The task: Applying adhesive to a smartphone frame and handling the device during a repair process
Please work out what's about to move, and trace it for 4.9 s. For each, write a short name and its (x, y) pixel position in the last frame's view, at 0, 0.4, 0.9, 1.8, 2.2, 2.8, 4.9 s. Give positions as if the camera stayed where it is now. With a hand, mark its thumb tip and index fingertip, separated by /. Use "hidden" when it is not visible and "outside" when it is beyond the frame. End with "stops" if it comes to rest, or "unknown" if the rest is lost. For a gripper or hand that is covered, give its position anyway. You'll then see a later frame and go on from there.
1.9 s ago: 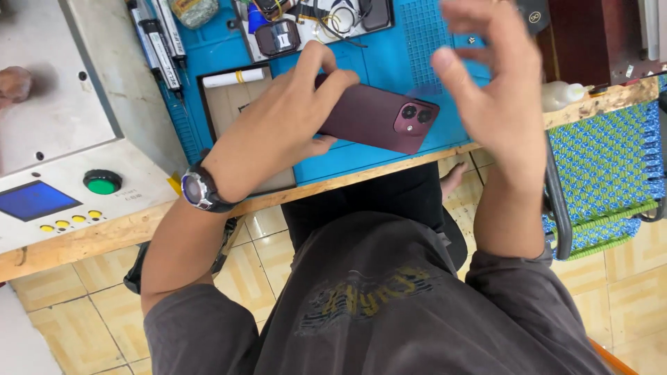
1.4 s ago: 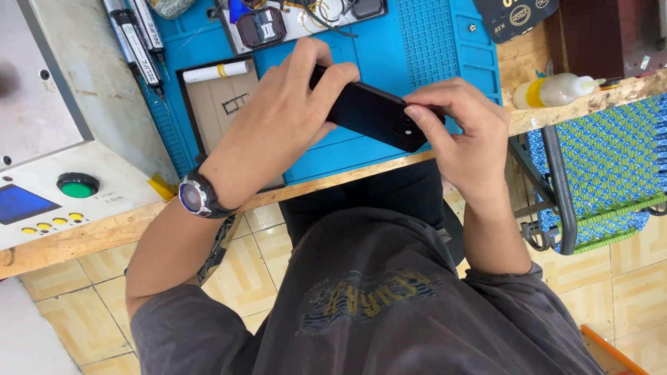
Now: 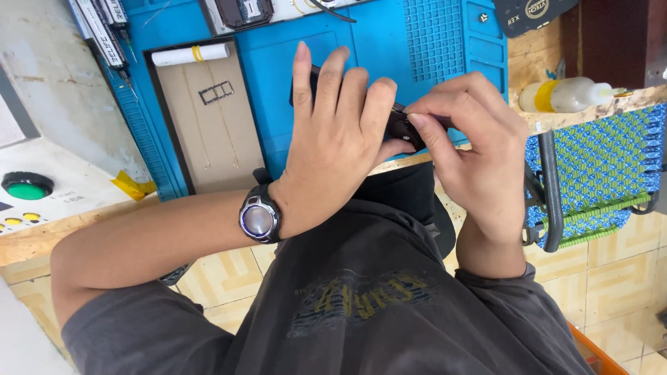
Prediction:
needle-tip squeeze bottle with yellow tape: (565, 95) (565, 95) (565, 95) (575, 112) (427, 211) (417, 188) (560, 97)
patterned earbud charging case: outside outside outside outside outside outside (323, 232)
left hand: (415, 147)/(378, 93) (417, 149)/(378, 93) (414, 148)/(378, 93) (415, 147)/(380, 85) (417, 149)/(379, 82) (411, 141)/(381, 84) (338, 260)/(332, 220)
right hand: (412, 108)/(411, 113) (412, 105)/(414, 110) (431, 123)/(449, 89) (545, 109)/(584, 116) (436, 217)/(407, 183) (425, 186)/(402, 163) (511, 188)/(531, 171)

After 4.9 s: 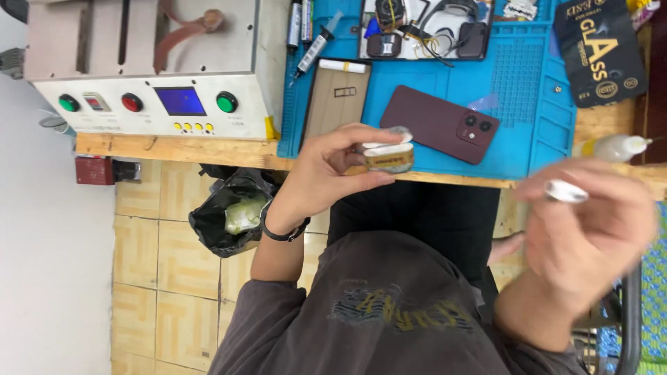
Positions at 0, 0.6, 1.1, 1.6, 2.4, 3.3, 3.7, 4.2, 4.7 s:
patterned earbud charging case: (387, 153) (419, 179) (393, 187) (389, 192) (415, 273) (419, 265) (376, 129) hidden hidden
white earbud: (565, 191) (430, 173) (407, 185) (403, 189) (431, 267) (427, 260) hidden hidden hidden
left hand: (390, 177)/(398, 137) (418, 203)/(432, 147) (394, 212)/(405, 159) (394, 214)/(408, 167) (387, 276)/(419, 261) (393, 267)/(437, 241) (366, 144)/(370, 101) (312, 18)/outside (453, 94)/(459, 53)
right hand: (549, 189)/(569, 177) (441, 172)/(427, 164) unknown

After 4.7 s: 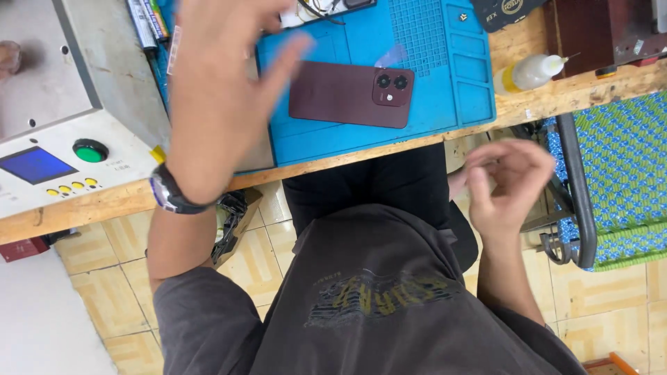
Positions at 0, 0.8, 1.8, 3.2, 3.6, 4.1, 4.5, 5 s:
needle-tip squeeze bottle with yellow tape: (529, 73) (528, 63) (422, 115) (544, 78) stops
thin translucent plastic pry film: (391, 57) (391, 57) (389, 64) (381, 70) (371, 70) (381, 81) (380, 88) (382, 88)
left hand: (341, 75)/(324, 29) (346, 125)/(333, 66) (343, 129)/(330, 74) (321, 79)/(329, 79) (332, 86)/(333, 81) (334, 92)/(340, 86) (339, 103)/(343, 104) (363, 117)/(343, 98)
right hand: (477, 165)/(497, 158) (504, 65)/(553, 43) (409, 118)/(418, 78) (381, 66)/(383, 56) (370, 65)/(370, 67) (383, 72)/(385, 79) (383, 85)/(380, 85) (385, 83)/(387, 90)

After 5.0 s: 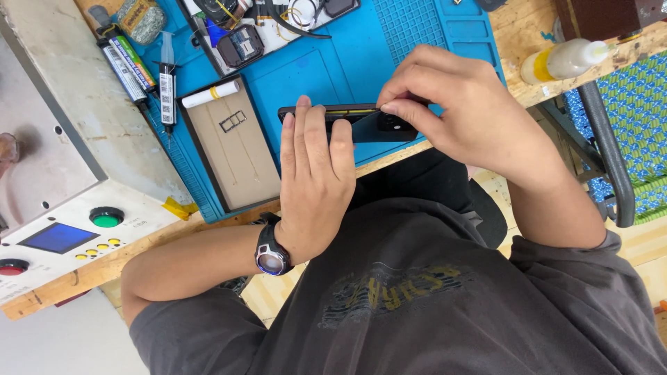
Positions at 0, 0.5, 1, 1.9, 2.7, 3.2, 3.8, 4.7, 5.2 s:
thin translucent plastic pry film: (379, 106) (380, 112) (394, 97) (377, 105) (381, 106) (390, 105) (381, 109) (396, 108) (397, 108)
left hand: (364, 141)/(339, 124) (350, 134)/(356, 122) (353, 129)/(357, 119) (348, 126)/(355, 118) (352, 121)/(353, 115) (352, 121)/(355, 114) (358, 120)/(354, 115) stops
right hand: (381, 103)/(385, 109) (382, 109)/(386, 113) (399, 89)/(402, 96) (380, 98)/(387, 106) (386, 102)/(391, 105) (396, 101)/(402, 107) (389, 101)/(397, 103) (402, 98)/(413, 109) (406, 100)/(414, 106)

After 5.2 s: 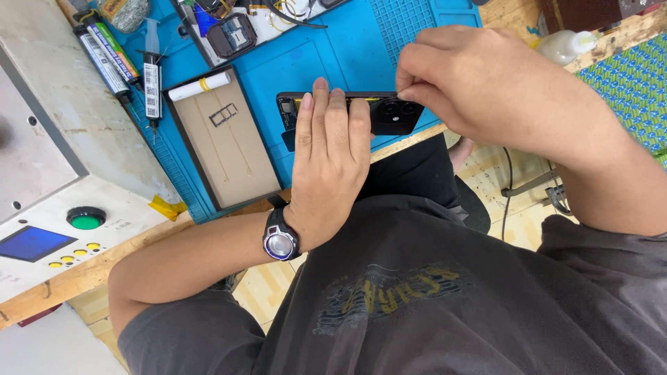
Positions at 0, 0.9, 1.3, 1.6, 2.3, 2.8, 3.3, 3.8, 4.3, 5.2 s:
maroon smartphone: (354, 116) (347, 110) (344, 106) stops
thin translucent plastic pry film: (398, 94) (394, 92) (399, 92) (397, 88) (380, 86) (381, 86) (388, 88) stops
left hand: (362, 109)/(355, 101) (359, 112)/(361, 104) (348, 113)/(371, 86) (352, 112)/(367, 89) (355, 111)/(366, 91) (358, 104)/(367, 91) (353, 106)/(367, 93) (353, 107)/(366, 95) (354, 108)/(366, 97) (347, 103)/(365, 98)
right hand: (408, 85)/(415, 91) (400, 91)/(389, 81) (398, 88)/(406, 88) (398, 80)/(407, 79) (381, 75)/(388, 80) (383, 75)/(390, 80) (390, 77)/(396, 84) stops

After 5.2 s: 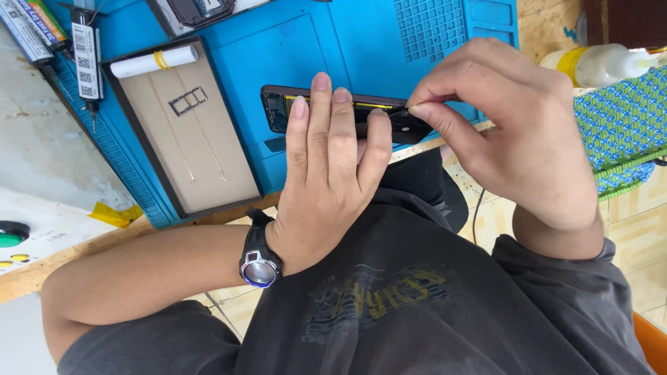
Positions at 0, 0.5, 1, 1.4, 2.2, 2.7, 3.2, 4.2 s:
thin translucent plastic pry film: (409, 106) (423, 103) (421, 104) (409, 108) (425, 107) (424, 108) (429, 108) (422, 114)
left hand: (354, 116)/(377, 113) (359, 118)/(376, 112) (357, 118)/(376, 114) (358, 117)/(376, 116) (368, 122)/(379, 117) (363, 126)/(379, 118) (374, 126)/(378, 120) (365, 130)/(378, 121)
right hand: (414, 95)/(423, 103) (424, 97)/(431, 98) (423, 97)/(431, 100) (415, 98)/(421, 106) (430, 97)/(437, 105) (430, 98)/(439, 112) (434, 101)/(441, 107) (427, 106)/(439, 114)

